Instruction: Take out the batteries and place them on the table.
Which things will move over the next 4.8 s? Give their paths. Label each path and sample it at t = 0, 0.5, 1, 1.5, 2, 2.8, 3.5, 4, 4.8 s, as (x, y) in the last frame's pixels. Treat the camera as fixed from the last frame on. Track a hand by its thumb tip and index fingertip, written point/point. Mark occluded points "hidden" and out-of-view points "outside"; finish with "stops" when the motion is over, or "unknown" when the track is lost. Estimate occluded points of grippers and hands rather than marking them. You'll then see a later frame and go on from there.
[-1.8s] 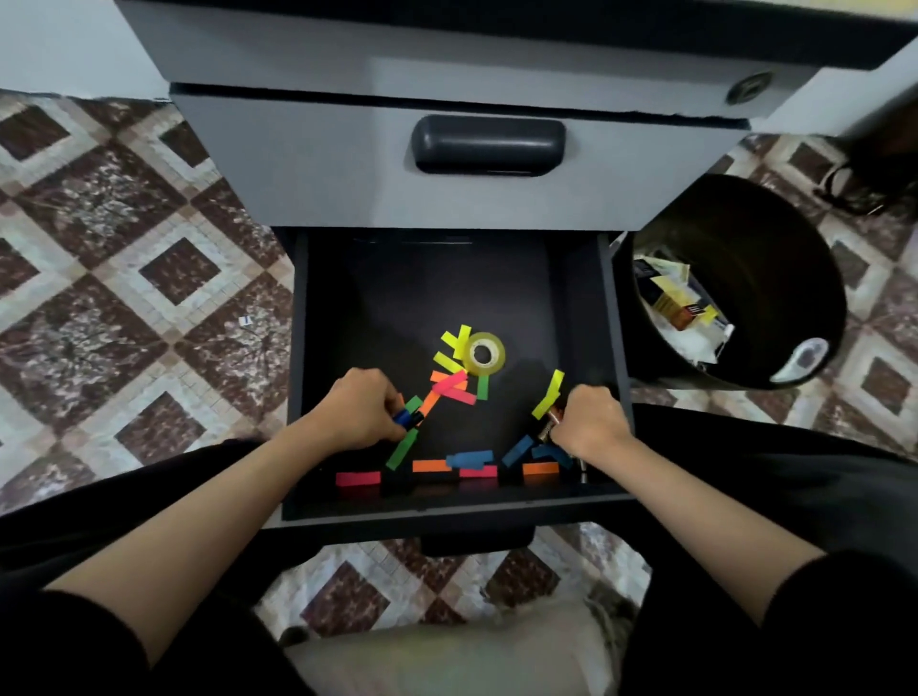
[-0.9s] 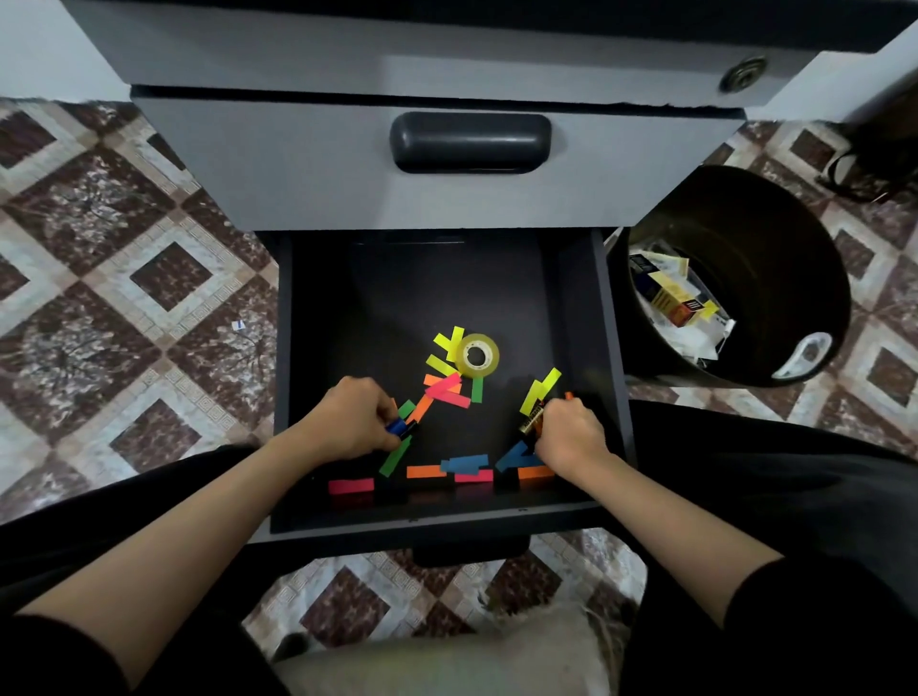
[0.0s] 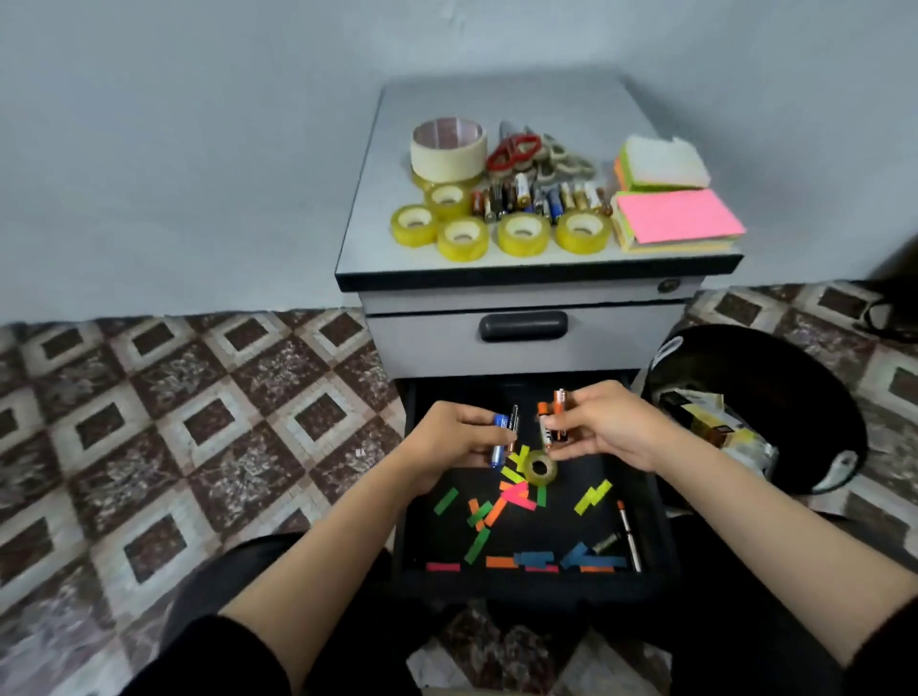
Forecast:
blue and black batteries: (503, 435) (509, 272) (493, 162) (529, 181) (532, 187) (539, 174) stops
bunch of orange-tipped batteries: (552, 418) (593, 268) (571, 153) (568, 177) (564, 185) (561, 174) (561, 174) hidden hidden
left hand: (515, 436)/(516, 435) (520, 273)/(519, 272) (506, 169)/(495, 170) (551, 177)/(529, 163) (546, 174)/(525, 168) (525, 158)/(531, 160) (521, 423)/(521, 426) (566, 521)/(566, 518) (601, 542)/(600, 538)
right hand: (539, 427)/(538, 423) (574, 289)/(579, 285) (559, 181)/(568, 173) (547, 184)/(564, 171) (551, 187)/(561, 177) (577, 169)/(580, 171) (576, 442)/(570, 446) (611, 496)/(606, 498) (614, 496)/(597, 483)

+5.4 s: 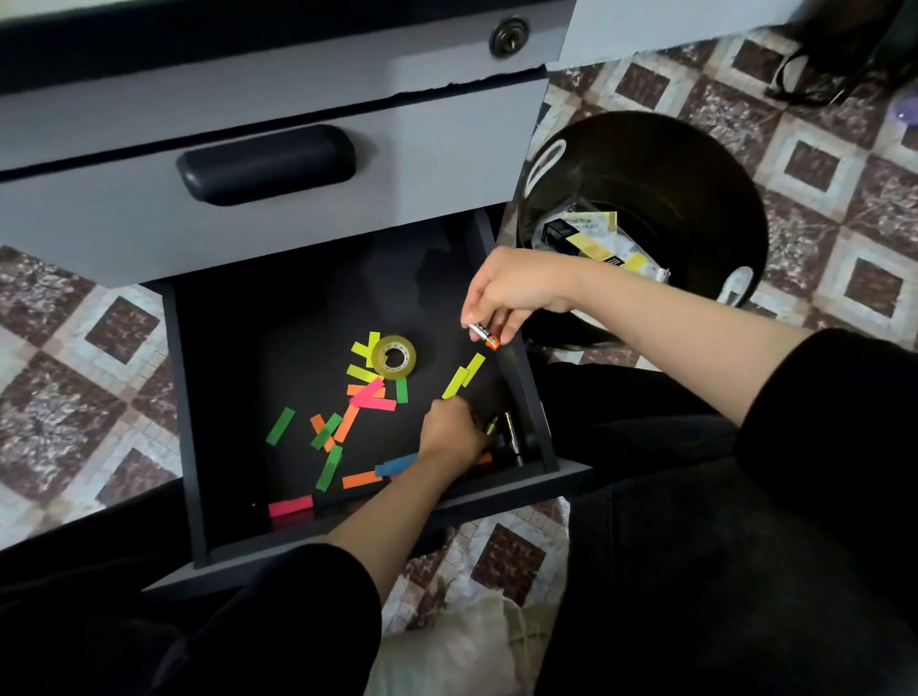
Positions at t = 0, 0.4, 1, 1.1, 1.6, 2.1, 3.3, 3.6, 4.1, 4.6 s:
white and orange battery: (485, 334) (484, 329) (481, 334) (476, 339) (448, 378) (374, 381) outside hidden hidden hidden
gold and black batteries: (512, 436) (514, 438) (513, 432) (511, 433) (373, 420) (237, 419) outside outside outside outside
left hand: (482, 433)/(471, 431) (487, 426)/(492, 432) (518, 428)/(516, 428) (519, 431)/(514, 431) (389, 402)/(384, 407) (280, 383)/(298, 377) outside outside outside outside
right hand: (468, 318)/(467, 325) (469, 310)/(463, 317) (467, 318)/(467, 324) (463, 321)/(462, 329) (447, 368)/(436, 367) (390, 352)/(369, 349) outside outside outside outside

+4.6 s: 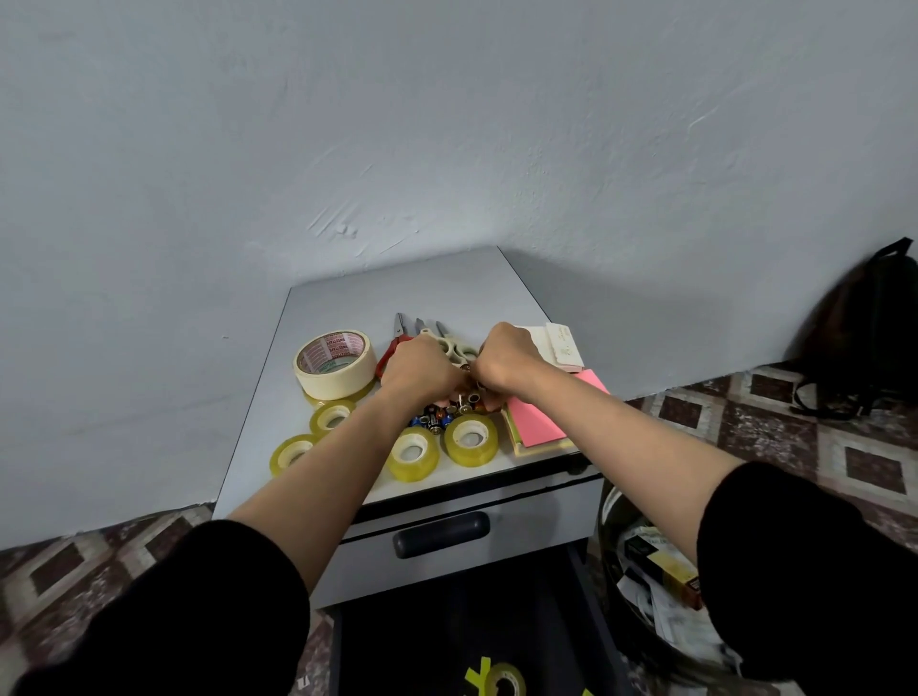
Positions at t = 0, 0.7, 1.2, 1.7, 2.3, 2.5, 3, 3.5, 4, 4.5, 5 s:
small yellowish clear tape roll: (503, 682) (503, 682) (503, 682) (505, 686) (509, 689) (528, 679) (491, 652) (404, 506) (318, 433) (309, 443) (309, 443)
left hand: (456, 370)/(449, 386) (451, 505)/(456, 521) outside outside outside outside outside/(417, 695) (279, 563)/(277, 520) (276, 590)/(277, 531) (263, 565)/(266, 502) (388, 681)/(390, 642)
right hand: (479, 367)/(483, 371) (476, 516)/(469, 533) outside outside/(507, 684) outside/(502, 654) outside/(516, 641) (476, 693)/(476, 616) (382, 541)/(395, 478) (297, 459)/(321, 402) (315, 474)/(326, 459) outside

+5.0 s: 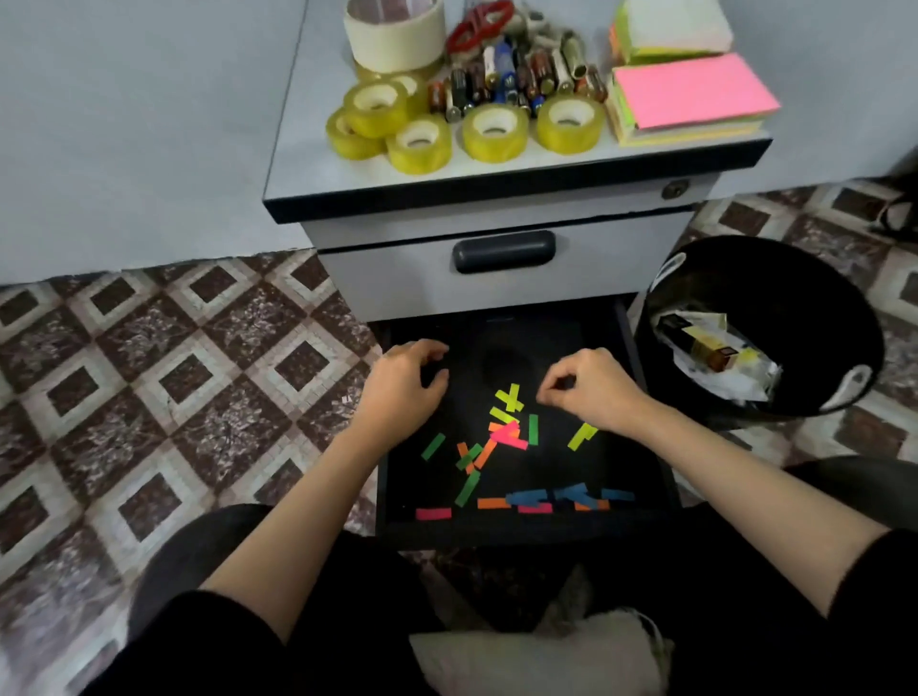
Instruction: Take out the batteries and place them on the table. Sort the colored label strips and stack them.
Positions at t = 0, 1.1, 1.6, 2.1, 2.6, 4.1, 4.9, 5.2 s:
bunch of yellow label strips: (506, 403) (510, 415) (501, 423) (498, 424) (477, 425) (491, 397) (502, 383) (509, 375)
pair of yellow label strips: (582, 435) (582, 435) (582, 435) (582, 435) (582, 435) (586, 438) (525, 391) (517, 384)
left hand: (444, 367)/(445, 343) (504, 401)/(512, 389) (498, 410)/(501, 402) (491, 415)/(494, 404) (484, 426)/(482, 422) (494, 397)/(492, 393) (510, 383)/(511, 383) (511, 369)/(517, 366)
right hand: (535, 397)/(535, 402) (564, 378)/(548, 383) (564, 380)/(549, 384) (562, 380)/(550, 386) (578, 399)/(557, 399) (610, 433)/(593, 418) (522, 400)/(523, 391) (518, 386)/(516, 377)

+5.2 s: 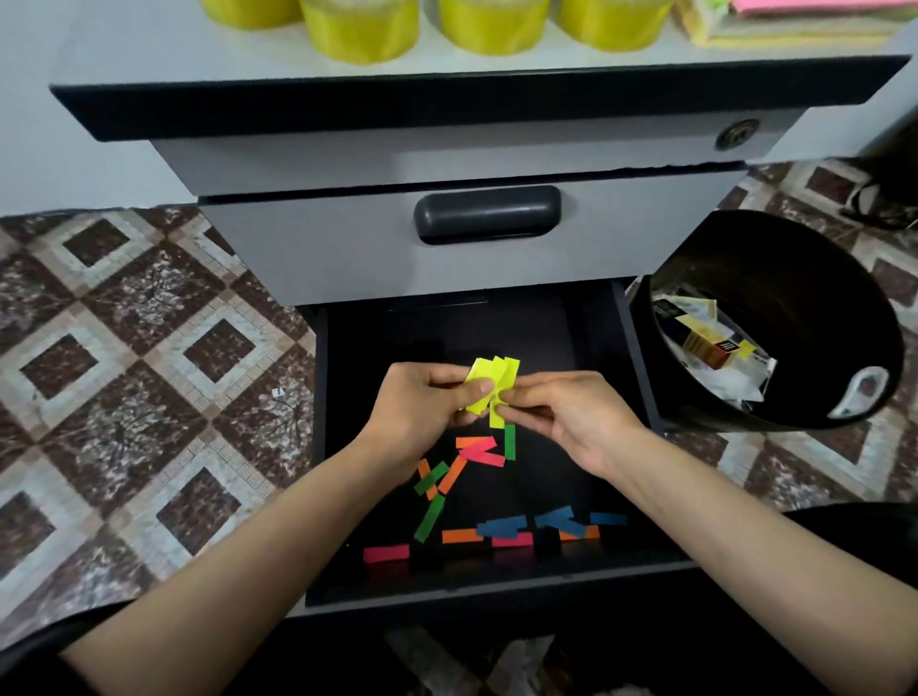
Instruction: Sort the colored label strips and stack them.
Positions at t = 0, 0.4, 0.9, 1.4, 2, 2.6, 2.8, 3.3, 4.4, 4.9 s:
bunch of yellow label strips: (489, 385) (485, 387) (488, 382) (487, 386) (479, 399) (471, 413) (472, 413) (467, 400) (530, 397) (511, 396)
single yellow label strip: hidden hidden hidden hidden hidden hidden hidden hidden (456, 444) (465, 420)
left hand: (493, 379)/(502, 376) (486, 374)/(499, 374) (484, 376)/(481, 372) (488, 381)/(480, 381) (483, 412)/(502, 333) (481, 416)/(492, 390) (485, 416)/(489, 399) (472, 405)/(478, 390) (456, 445)/(454, 413) (467, 419)/(463, 406)
right hand: (501, 399)/(498, 388) (488, 395)/(484, 388) (493, 381)/(491, 375) (487, 382)/(480, 374) (474, 405)/(488, 356) (469, 414)/(476, 389) (469, 410)/(472, 396) (464, 409)/(463, 402) (533, 393)/(530, 395) (512, 398)/(513, 398)

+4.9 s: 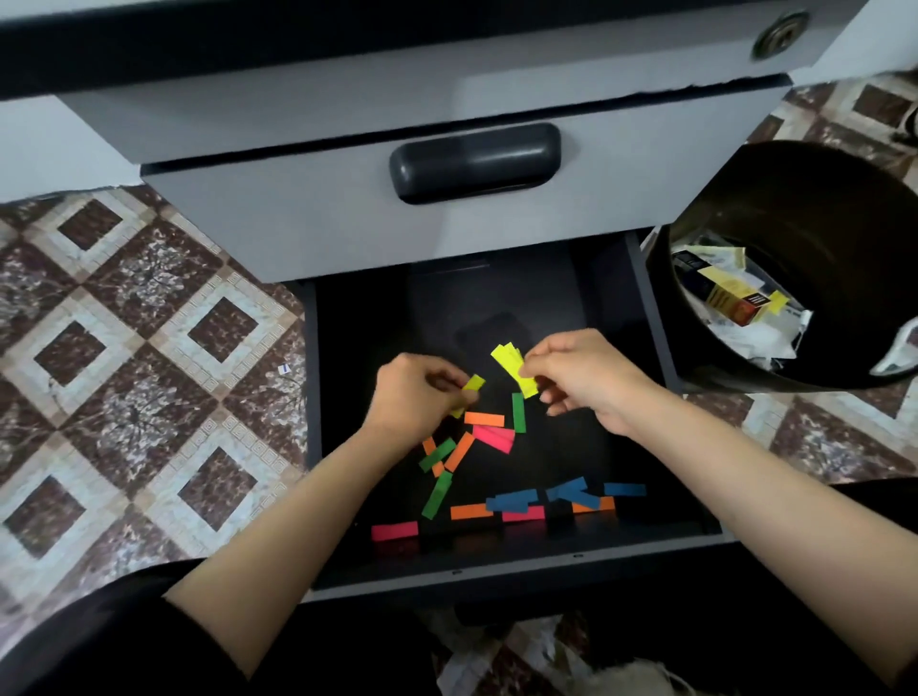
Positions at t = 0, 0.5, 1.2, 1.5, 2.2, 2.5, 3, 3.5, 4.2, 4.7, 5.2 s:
bunch of yellow label strips: (515, 367) (474, 367) (476, 375) (471, 371) (469, 363) (467, 360) (478, 346) (608, 358) outside outside outside
single yellow label strip: (468, 393) (466, 360) hidden hidden hidden hidden hidden hidden hidden hidden hidden
left hand: (470, 393)/(465, 379) (468, 363)/(465, 368) (467, 399)/(482, 365) (465, 387)/(469, 375) (460, 367)/(464, 352) (455, 378)/(459, 365) (494, 353)/(490, 330) (560, 412)/(499, 337) (551, 62)/outside (560, 37)/outside (564, 44)/outside
right hand: (517, 369)/(516, 370) (479, 374)/(473, 373) (485, 391)/(490, 360) (471, 392)/(466, 372) (489, 376)/(496, 368) (473, 354)/(468, 341) (493, 349)/(477, 328) (658, 355)/(590, 308) outside outside outside

